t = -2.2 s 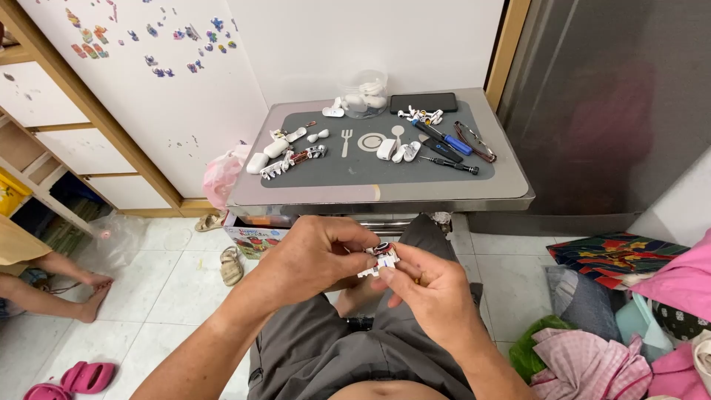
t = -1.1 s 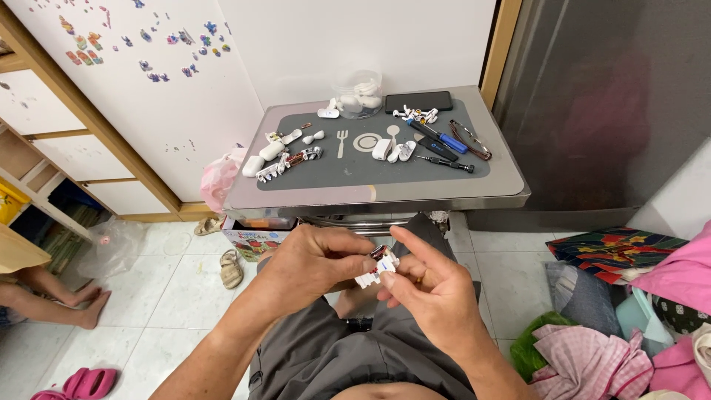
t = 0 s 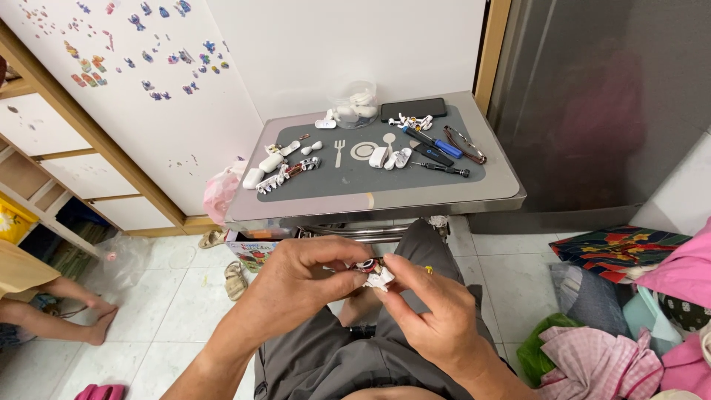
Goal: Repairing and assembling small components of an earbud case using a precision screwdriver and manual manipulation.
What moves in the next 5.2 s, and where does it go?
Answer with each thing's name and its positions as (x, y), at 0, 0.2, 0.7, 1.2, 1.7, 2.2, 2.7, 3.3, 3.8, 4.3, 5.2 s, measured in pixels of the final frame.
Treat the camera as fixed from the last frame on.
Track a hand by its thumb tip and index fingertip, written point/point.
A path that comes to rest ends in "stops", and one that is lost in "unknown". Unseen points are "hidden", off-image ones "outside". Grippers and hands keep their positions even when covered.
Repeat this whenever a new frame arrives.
earbud case inner assembly with red circuit board: (374, 273) (375, 273) (376, 280) (382, 281) (379, 281) (381, 271) (386, 266) (372, 277) (380, 259) (381, 276) (390, 273)
left hand: (358, 281)/(375, 262) (359, 284)/(376, 269) (361, 291)/(375, 274) (365, 296)/(376, 274) (359, 291)/(376, 266) (368, 273)/(376, 253) (376, 311)/(385, 252) (360, 296)/(367, 262) (363, 285)/(370, 257) (383, 301)/(387, 291) (377, 293)/(369, 258)
right hand: (382, 291)/(390, 258) (383, 291)/(393, 257) (385, 299)/(393, 259) (390, 304)/(397, 263) (392, 296)/(389, 258) (395, 288)/(391, 248) (401, 281)/(400, 243) (389, 293)/(378, 269) (400, 265)/(387, 239) (398, 281)/(389, 251) (400, 294)/(399, 256)

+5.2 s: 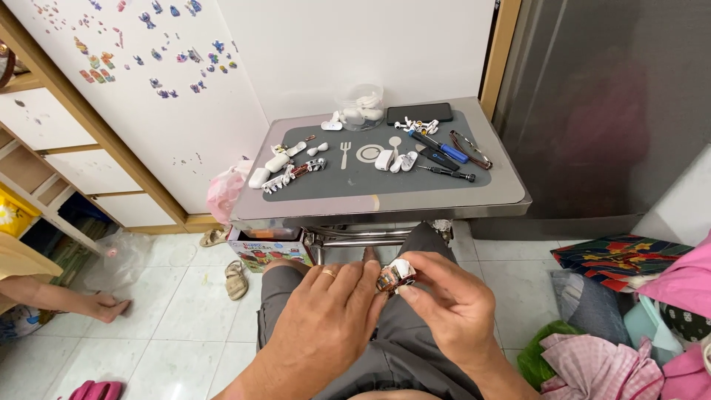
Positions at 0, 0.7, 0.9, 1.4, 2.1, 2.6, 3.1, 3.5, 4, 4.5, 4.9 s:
earbud case inner assembly with red circuit board: (396, 276) (402, 269) (398, 270) (397, 268) (384, 284) (383, 287) (380, 270) (387, 264) stops
left hand: (383, 295)/(376, 260) (403, 309)/(381, 250) (401, 291)/(388, 254) (391, 286)/(393, 249) (366, 303)/(377, 262) (367, 294)/(381, 263) (371, 286)/(380, 261) (377, 288)/(373, 259) (372, 291)/(371, 262) (380, 292)/(380, 262) (381, 294)/(381, 263)
right hand: (404, 297)/(404, 259) (419, 277)/(414, 248) (417, 275)/(409, 248) (412, 272)/(405, 248) (395, 305)/(389, 266) (396, 290)/(390, 263) (392, 291)/(392, 255) (396, 289)/(396, 246) (395, 289)/(396, 245) (402, 280)/(406, 240) (393, 283)/(401, 259)

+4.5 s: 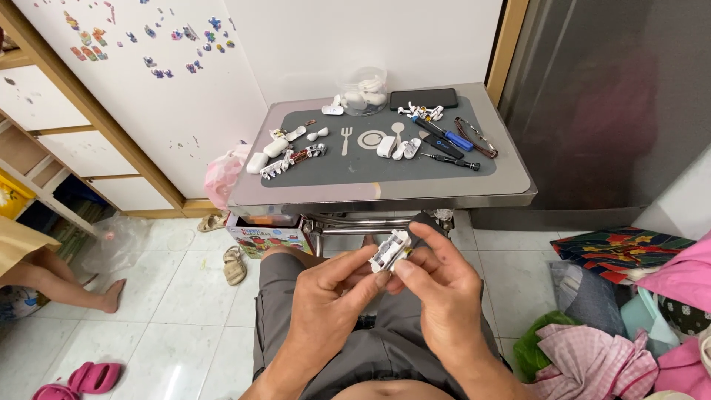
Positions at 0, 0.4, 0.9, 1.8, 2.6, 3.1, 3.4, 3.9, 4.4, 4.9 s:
earbud case inner assembly with red circuit board: (390, 252) (390, 253) (388, 259) (378, 271) (358, 218) (361, 174) (370, 169) (364, 172) stops
black precision screwdriver: (452, 160) (452, 160) (452, 160) (452, 160) (452, 160) (458, 175) (465, 157) (482, 129) (466, 118) (446, 141)
left hand: (382, 283)/(382, 251) (382, 285)/(383, 252) (372, 287)/(380, 257) (368, 291)/(372, 260) (363, 228)/(363, 210) (362, 176)/(361, 169) (369, 173)/(367, 162) (365, 176)/(360, 168) (366, 181)/(366, 170) (366, 181)/(366, 169)
right hand: (404, 270)/(409, 228) (395, 273)/(404, 249) (401, 269)/(390, 239) (389, 290)/(386, 261) (396, 243)/(395, 227) (464, 185)/(472, 180) (471, 168)/(476, 160) (497, 133)/(500, 121) (457, 131)/(460, 102) (446, 143)/(463, 123)

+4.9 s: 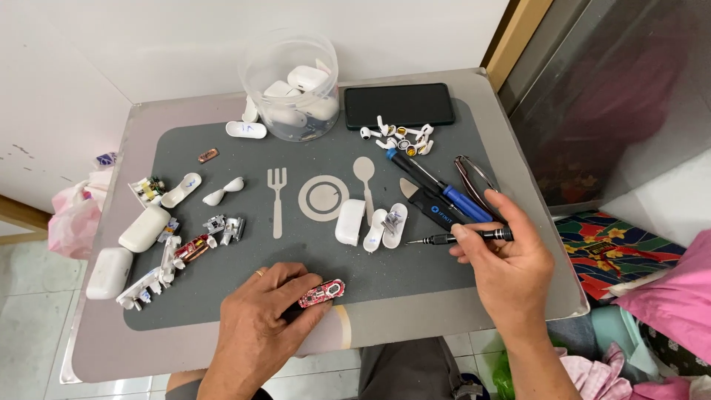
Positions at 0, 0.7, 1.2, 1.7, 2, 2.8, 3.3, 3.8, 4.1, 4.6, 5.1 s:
black precision screwdriver: (461, 237) (473, 250) (402, 254) (410, 216) (414, 247) (331, 181) (347, 184) (404, 230) (414, 239) (428, 227) (386, 222)
white case lid with metal hinge: (394, 226) (394, 226) (394, 226) (394, 226) (394, 226) (394, 226) (394, 226) (380, 230) (381, 225) (408, 231) (410, 236)
left hand: (322, 311)/(320, 286) (321, 311)/(315, 284) (327, 318)/(311, 267) (325, 304)/(311, 269) (336, 268)/(334, 255) (230, 305)/(233, 297) (228, 303)/(230, 297) (244, 299)/(246, 288) (341, 243)/(335, 223) (358, 240)/(352, 213) (335, 250)/(336, 225)
right hand: (459, 235)/(487, 195) (493, 231)/(501, 195) (395, 253)/(384, 236) (406, 226)/(388, 215) (408, 254)/(424, 258) (334, 194)/(343, 192) (351, 190)/(359, 193) (402, 238)/(389, 226) (407, 236)/(418, 248) (426, 233)/(428, 226) (391, 228)/(387, 225)

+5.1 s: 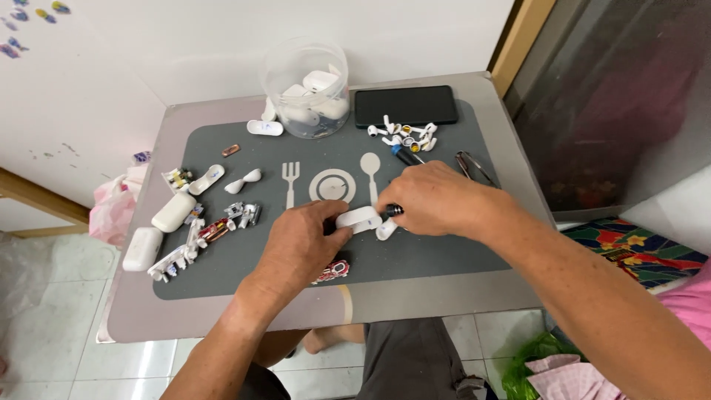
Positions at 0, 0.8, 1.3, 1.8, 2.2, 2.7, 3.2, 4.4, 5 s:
black precision screwdriver: (393, 210) (420, 206) (433, 187) (421, 181) (419, 176) (418, 173) (419, 167) (426, 167) (429, 178)
white contoured lid insert: (387, 228) (385, 217) (399, 219) (390, 213) (390, 208) (389, 202) (391, 196) (396, 196) (384, 174)
left hand: (345, 234)/(347, 212) (366, 237)/(372, 213) (375, 230)/(389, 203) (358, 213)/(373, 201) (348, 197)/(364, 187) (361, 193)/(373, 180) (347, 172)/(358, 171) (386, 199)/(369, 162) (370, 177)/(365, 163)
right hand: (398, 216)/(394, 214) (400, 214)/(392, 217) (404, 217)/(407, 220) (398, 213)/(397, 217) (394, 204)/(394, 207) (393, 199)/(393, 204) (395, 188)/(395, 195) (402, 190)/(398, 194) (394, 198)/(392, 182)

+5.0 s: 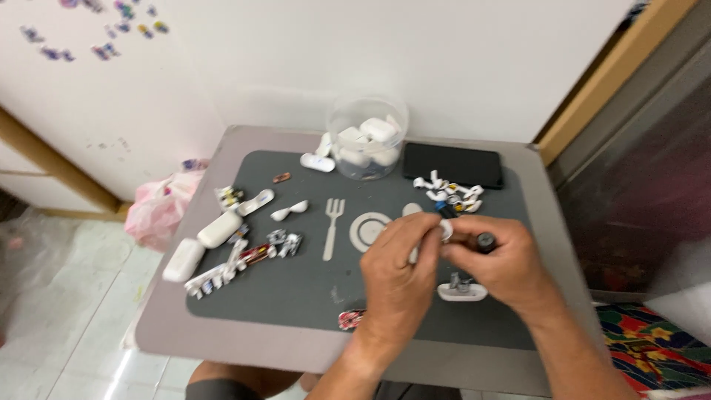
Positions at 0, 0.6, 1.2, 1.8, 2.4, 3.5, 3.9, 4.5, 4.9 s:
black precision screwdriver: (484, 242) (485, 259) (495, 273) (510, 318) (526, 320) (549, 363) (559, 348) (520, 357) (519, 324)
white earbud case outer shell: (414, 278) (414, 278) (414, 278) hidden hidden (416, 282) (432, 271) (460, 314) (455, 298)
white contoured lid insert: (444, 231) (442, 243) (437, 249) (453, 278) (445, 277) (508, 334) (516, 327) hidden hidden
left hand: (438, 234)/(438, 221) (434, 247)/(440, 235) (430, 255)/(438, 234) (447, 276)/(462, 256) (438, 277)/(453, 257) (401, 300)/(405, 275) (439, 289)/(440, 265) (432, 324)/(459, 292) (447, 287)/(436, 262)
right hand: (446, 254)/(446, 238) (445, 253)/(454, 233) (448, 265)/(458, 240) (465, 288)/(470, 272) (471, 302)/(473, 283) (527, 361)/(533, 339) (517, 342)/(531, 296) (476, 326)/(489, 301) (476, 321)/(476, 292)

